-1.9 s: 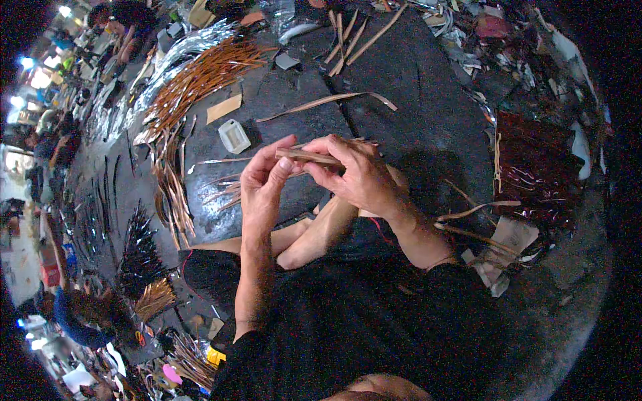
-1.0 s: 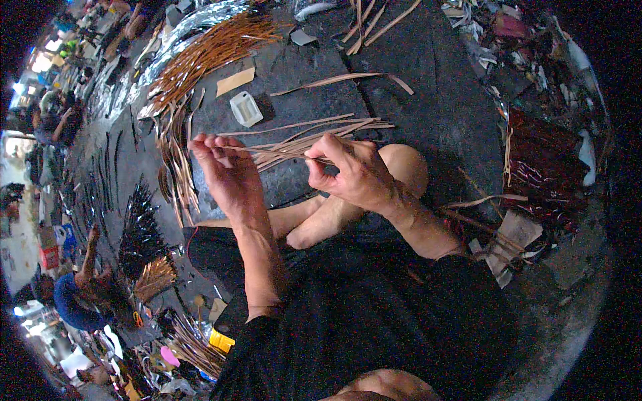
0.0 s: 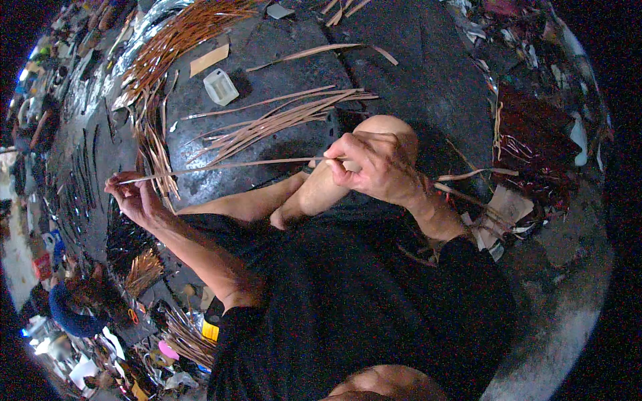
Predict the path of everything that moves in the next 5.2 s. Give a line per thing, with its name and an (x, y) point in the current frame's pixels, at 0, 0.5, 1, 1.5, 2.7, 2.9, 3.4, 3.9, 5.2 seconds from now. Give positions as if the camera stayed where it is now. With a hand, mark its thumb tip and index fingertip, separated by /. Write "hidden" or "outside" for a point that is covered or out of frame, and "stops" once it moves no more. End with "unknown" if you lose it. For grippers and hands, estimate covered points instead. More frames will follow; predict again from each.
tan leather strip: (246, 163) (236, 187) (220, 220) (229, 209) (232, 230) (234, 233) (279, 110) hidden hidden
bundle of folded tan strips: (279, 120) (279, 120) (279, 120) (279, 120) (279, 120) (279, 120) (279, 120) (266, 121) (267, 128)
left hand: (110, 188)/(113, 185) (113, 211)/(113, 206) (282, 189)/(281, 182) (296, 183)/(293, 175) (304, 198)/(301, 194) (303, 197)/(302, 187) (205, 151)/(202, 143) (246, 109)/(244, 101) (262, 153)/(255, 138)
right hand: (335, 163)/(335, 155) (322, 182)/(320, 174) (294, 182)/(292, 166) (311, 181)/(310, 173) (331, 190)/(331, 182) (340, 187)/(339, 179) (366, 81)/(363, 73) (280, 97)/(277, 89) (295, 56)/(290, 47)

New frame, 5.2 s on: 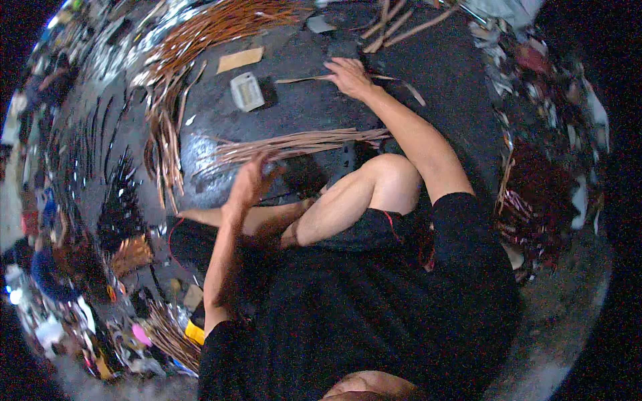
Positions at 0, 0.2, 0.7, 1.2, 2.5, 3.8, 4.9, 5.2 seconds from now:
tan leather strip: (356, 76) (341, 77) (418, 148) (373, 170) (348, 189) (301, 185) (278, 148) hidden
left hand: (279, 169)/(274, 152) (312, 180)/(311, 168) (345, 137)/(350, 126) (296, 149)/(302, 138) (264, 173)/(278, 166) (149, 160)/(158, 149) (156, 164)/(160, 158) (173, 169)/(169, 160)
right hand: (330, 77)/(326, 66) (329, 75)/(330, 75) (432, 154)/(432, 151) (435, 190)/(436, 186) (296, 185)/(298, 176) (362, 203)/(368, 197) (380, 132)/(379, 122) (387, 56)/(390, 47)

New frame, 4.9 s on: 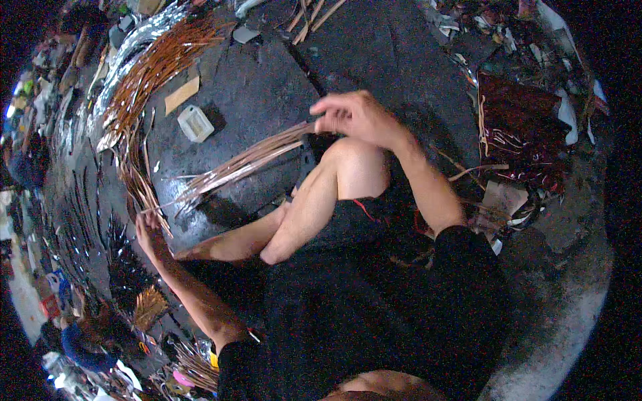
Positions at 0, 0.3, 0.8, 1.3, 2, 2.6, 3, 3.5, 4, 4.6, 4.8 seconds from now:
tan leather strip: (329, 14) (329, 14) outside (305, 122) (251, 186) (241, 174) (243, 177) (235, 180) (225, 200) (255, 219) (258, 219)
left hand: (140, 214)/(142, 208) (154, 215)/(150, 207) (169, 205)/(166, 198) (263, 126)/(266, 121) (196, 174)/(214, 161) (142, 190)/(149, 176) (117, 211)/(122, 202) (111, 222)/(115, 213) (114, 237)/(116, 230) (270, 212)/(269, 201) (275, 209)/(273, 199)
right hand: (323, 118)/(321, 108) (321, 39)/(322, 30) (338, 31)/(334, 29) (287, 134)/(284, 116) (237, 172)/(241, 163) (268, 169)/(266, 163) (289, 176)/(289, 165) (315, 172)/(317, 161) (305, 183)/(306, 177) (289, 202)/(286, 188) (291, 201)/(289, 191)

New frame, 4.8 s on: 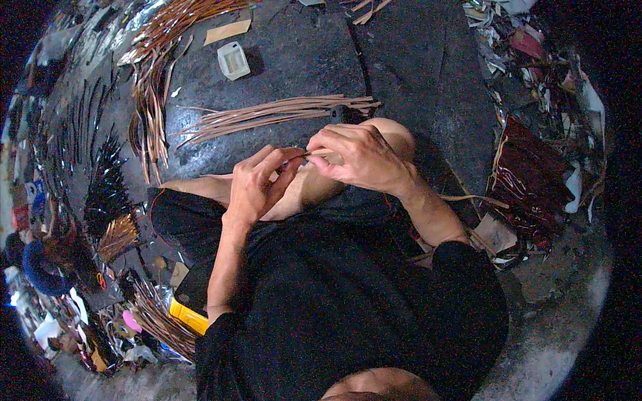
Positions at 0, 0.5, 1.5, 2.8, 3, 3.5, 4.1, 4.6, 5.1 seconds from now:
tan leather strip: (284, 163) (293, 165) (306, 165) (296, 94) stops
tan leather strip: (376, 10) (376, 10) (376, 10) (376, 10) (376, 10) (389, 30) (380, 84) (372, 119) (356, 126)
left hand: (295, 163)/(297, 152) (299, 162)/(299, 156) (316, 175)/(323, 164) (214, 144)/(206, 125) (219, 149)/(215, 137) (233, 135)/(231, 128) (351, 62)/(352, 70) (345, 93)/(348, 89) (301, 117)/(304, 103)
right hand: (315, 159)/(317, 148) (333, 158)/(338, 151) (337, 164)/(331, 158) (369, 40)/(372, 35) (375, 25)/(376, 17) (381, 41)/(381, 38) (382, 97)/(378, 78) (373, 135)/(382, 96) (329, 130)/(332, 113)

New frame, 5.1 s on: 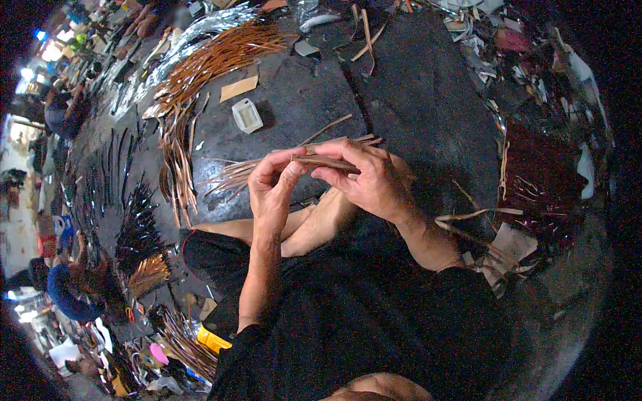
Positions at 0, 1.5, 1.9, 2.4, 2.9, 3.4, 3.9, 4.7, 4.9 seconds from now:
tan leather strip: (339, 164) (316, 181) (292, 190) (278, 185) hidden hidden hidden hidden hidden
tan leather strip: (367, 32) (367, 32) (367, 32) (367, 32) (367, 32) (387, 31) (415, 109) (407, 129) (394, 125)
tan leather strip: (371, 42) (371, 42) (371, 42) (371, 42) (371, 42) (374, 43) (397, 156) (373, 81) (361, 87)
left hand: (300, 163)/(302, 151) (159, 181)/(163, 170) (147, 190)/(150, 182) (145, 194)/(147, 187) (184, 191)/(178, 184) (231, 166)/(231, 157) (393, 128)/(395, 130) (401, 86)/(399, 89) (376, 81)/(379, 85)
right hand: (321, 171)/(322, 157) (363, 188)/(371, 182) (364, 197)/(369, 192) (370, 186)/(373, 179) (368, 84)/(365, 75) (401, 34)/(399, 30) (443, 65)/(436, 60) (420, 123)/(418, 99) (402, 136)/(404, 108)

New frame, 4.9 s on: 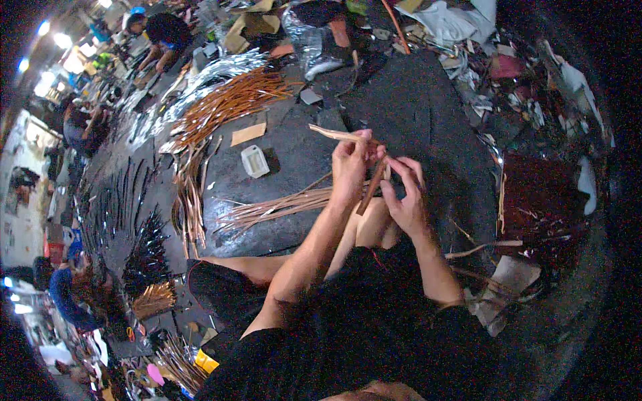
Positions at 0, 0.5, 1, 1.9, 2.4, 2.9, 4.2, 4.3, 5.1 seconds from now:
tan leather strip: (381, 172) (438, 144) (432, 145) stops
tan leather strip: (351, 137) (325, 131) (345, 141) (325, 192) (311, 191) (335, 180) (319, 199) (320, 199) (264, 201)
left hand: (365, 131)/(370, 134) (293, 129)/(299, 131) (357, 147)/(360, 146) (315, 193)/(313, 189) (287, 189)/(287, 175) (314, 177)/(315, 169) (185, 163)/(194, 156) (183, 165)/(191, 158) (155, 200)/(161, 195)
right hand: (390, 181)/(392, 155) (460, 159)/(462, 147) (383, 180)/(377, 170) (326, 207)/(326, 190) (299, 196)/(299, 184) (323, 185)/(326, 171) (375, 219)/(381, 212) (375, 222)/(380, 215) (358, 208)/(359, 197)

